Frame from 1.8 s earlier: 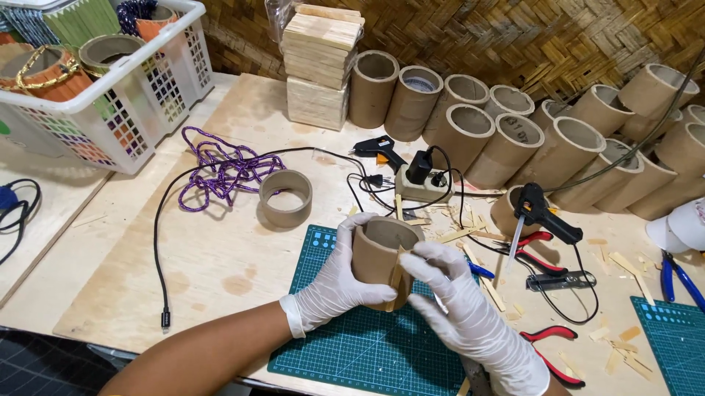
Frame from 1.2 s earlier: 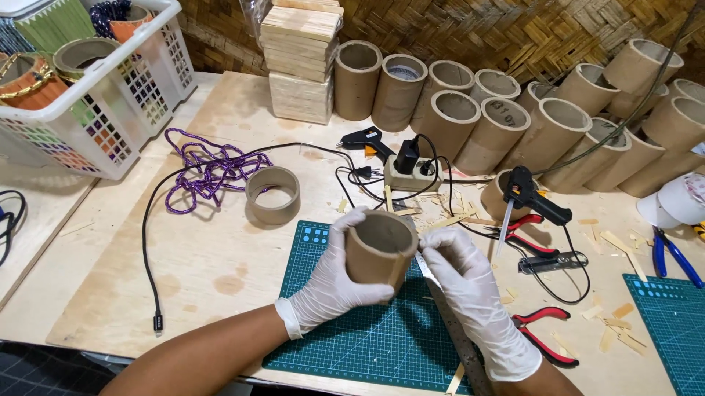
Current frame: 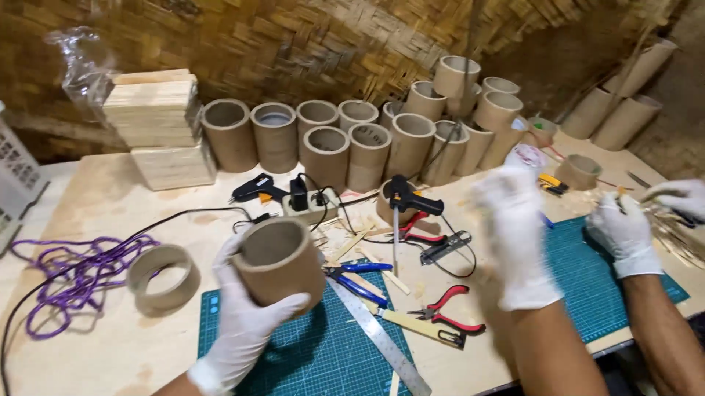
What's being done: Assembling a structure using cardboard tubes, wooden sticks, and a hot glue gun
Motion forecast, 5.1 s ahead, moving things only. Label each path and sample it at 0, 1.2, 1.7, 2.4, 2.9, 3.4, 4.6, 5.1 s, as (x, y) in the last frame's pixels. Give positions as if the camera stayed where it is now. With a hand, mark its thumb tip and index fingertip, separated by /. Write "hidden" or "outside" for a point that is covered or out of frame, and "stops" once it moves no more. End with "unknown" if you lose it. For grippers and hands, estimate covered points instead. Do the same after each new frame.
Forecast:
wide brown cardboard tube: (279, 265) (235, 260) (250, 281) (261, 298) (223, 272) (209, 276) (230, 288) (244, 286)
left hand: (304, 301)/(240, 237) (209, 273)/(212, 250) (228, 299)/(240, 266) (257, 328)/(234, 252) (255, 311)/(164, 259) (252, 308)/(145, 264) (252, 326)/(180, 265) (277, 326)/(202, 261)
right hand: (475, 191)/(485, 187) (627, 190)/(628, 194) (448, 121)/(440, 108) (313, 285)/(278, 244) (336, 289)/(308, 279) (334, 250)/(323, 242) (329, 298)/(309, 291) (314, 287)/(300, 289)

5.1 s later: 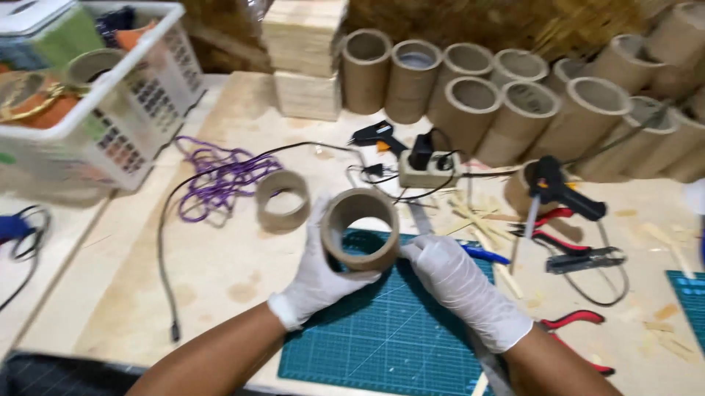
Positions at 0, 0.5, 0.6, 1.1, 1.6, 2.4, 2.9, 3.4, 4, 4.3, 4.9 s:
wide brown cardboard tube: (360, 230) (373, 237) (375, 241) (393, 246) (396, 257) (393, 247) (394, 253) (395, 254) (395, 256) (395, 256) (405, 258)
flat wooden craft stick: hidden hidden hidden hidden hidden hidden hidden hidden (448, 221) (458, 223) (427, 267)
left hand: (383, 279)/(327, 194) (387, 285)/(342, 197) (387, 287)/(348, 197) (397, 274)/(386, 189) (395, 300)/(372, 201) (389, 292)/(368, 202) (396, 300)/(372, 202) (395, 300)/(373, 203) (398, 299)/(371, 202) (401, 300)/(368, 201) (411, 268)/(384, 198)
right hand: (418, 250)/(403, 247) (472, 234)/(467, 229) (455, 245)/(454, 236) (446, 239)/(453, 241) (443, 263)/(457, 256) (446, 237)/(453, 234) (444, 240)/(448, 234) (435, 221)/(441, 220) (443, 196)/(432, 191) (466, 192)/(459, 176) (444, 228)/(437, 217)

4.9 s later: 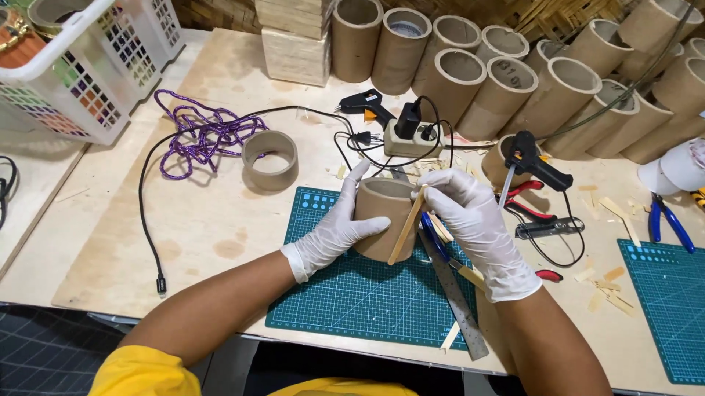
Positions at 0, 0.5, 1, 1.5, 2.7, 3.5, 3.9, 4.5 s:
flat wooden craft stick: (407, 225) (404, 222) (397, 214) stops
left hand: (392, 225)/(368, 161) (400, 250)/(371, 165) (396, 240)/(363, 161) (393, 238)/(358, 161) (387, 229)/(364, 164) (387, 238)/(360, 162) (387, 234)/(360, 163) (398, 252)/(362, 165)
right hand: (424, 190)/(418, 178) (413, 183)/(413, 173) (395, 235)/(405, 166) (380, 254)/(400, 165) (394, 228)/(402, 175) (393, 228)/(401, 175) (393, 226)/(401, 171) (386, 227)/(399, 167)

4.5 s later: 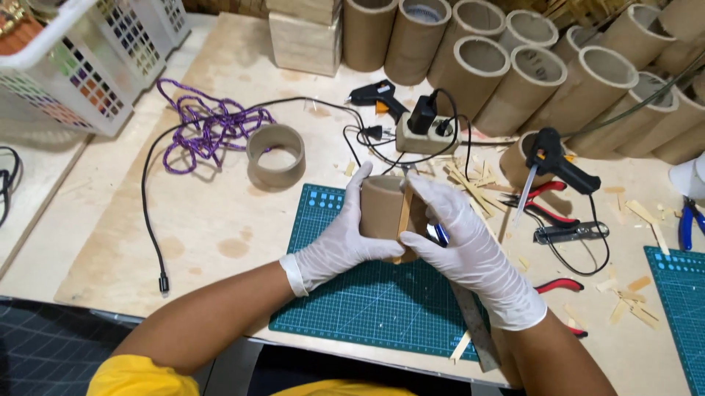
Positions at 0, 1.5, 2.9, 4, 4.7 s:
left hand: (410, 260)/(373, 164) (407, 264)/(378, 174) (394, 239)/(369, 167) (402, 248)/(370, 173) (400, 243)/(366, 168)
right hand: (398, 232)/(413, 169) (396, 225)/(407, 185) (448, 239)/(427, 196) (399, 247)/(391, 230) (440, 240)/(441, 213)

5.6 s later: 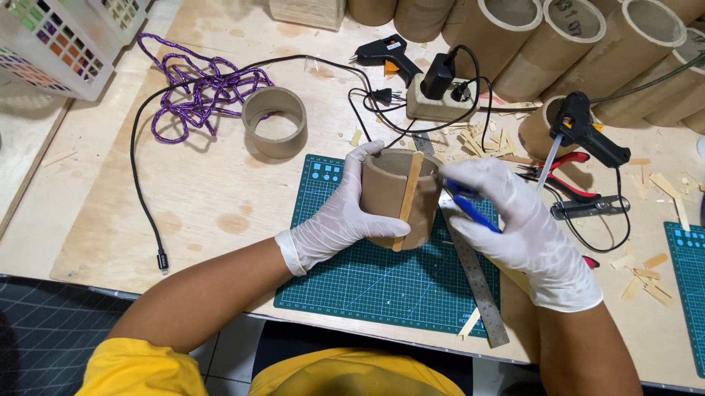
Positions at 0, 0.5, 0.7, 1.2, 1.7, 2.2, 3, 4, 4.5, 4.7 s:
wide brown cardboard tube: (400, 198) (400, 200) (399, 198) (399, 204) (402, 205) (403, 205) (402, 204) (392, 164) stops
blue-handled cutting pliers: (468, 207) (471, 219) (467, 202) (472, 217) (465, 223) (464, 224) (470, 210) (439, 209) (442, 214) (444, 214)
left hand: (405, 228)/(382, 147) (403, 229)/(383, 148) (409, 232)/(385, 147) (412, 239)/(389, 152) (407, 237)/(391, 155) (409, 237)/(393, 156) (408, 233)/(389, 153) (396, 211)/(373, 136) stops
right hand: (458, 216)/(452, 167) (459, 233)/(439, 187) (451, 208)/(442, 171) (455, 236)/(438, 180) (456, 246)/(434, 190) (455, 245)/(433, 190) (468, 215)/(439, 177) (446, 190)/(417, 177) (438, 196)/(416, 179) (442, 198)/(414, 179)

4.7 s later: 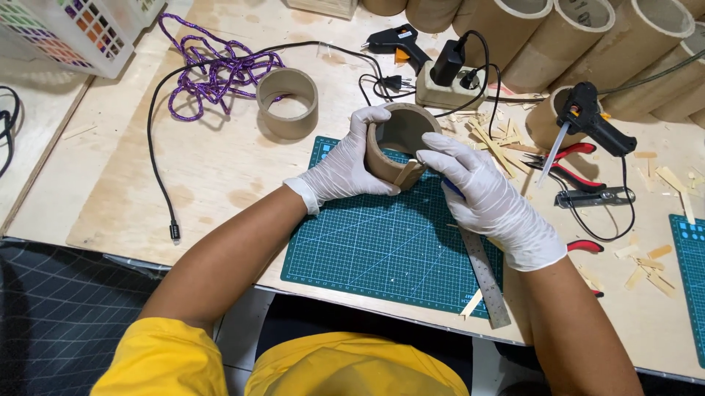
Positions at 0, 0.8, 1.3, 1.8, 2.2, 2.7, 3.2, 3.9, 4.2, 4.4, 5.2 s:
wide brown cardboard tube: (403, 146) (404, 146) (403, 144) (411, 174) stops
flat wooden craft stick: (404, 174) (402, 177) (401, 172) (416, 178) (417, 180) (419, 183) stops
blue-handled cutting pliers: (449, 185) (448, 198) (450, 194) (477, 181) (471, 193) (472, 198) (472, 198) (469, 197) (469, 186) (461, 186) (456, 177)
left hand: (399, 188)/(387, 114) (400, 191)/(387, 117) (402, 187)/(384, 112) (418, 207)/(396, 128) (413, 205)/(398, 132) stops
right hand: (447, 176)/(420, 154) (426, 191)/(407, 167) (426, 187)/(409, 161) (464, 177)/(451, 133) (457, 190)/(432, 155) (458, 199)/(430, 161) (455, 197)/(432, 159) (453, 196)/(430, 158) (462, 185)/(443, 139) (458, 189)/(436, 143) (466, 197)/(435, 147)

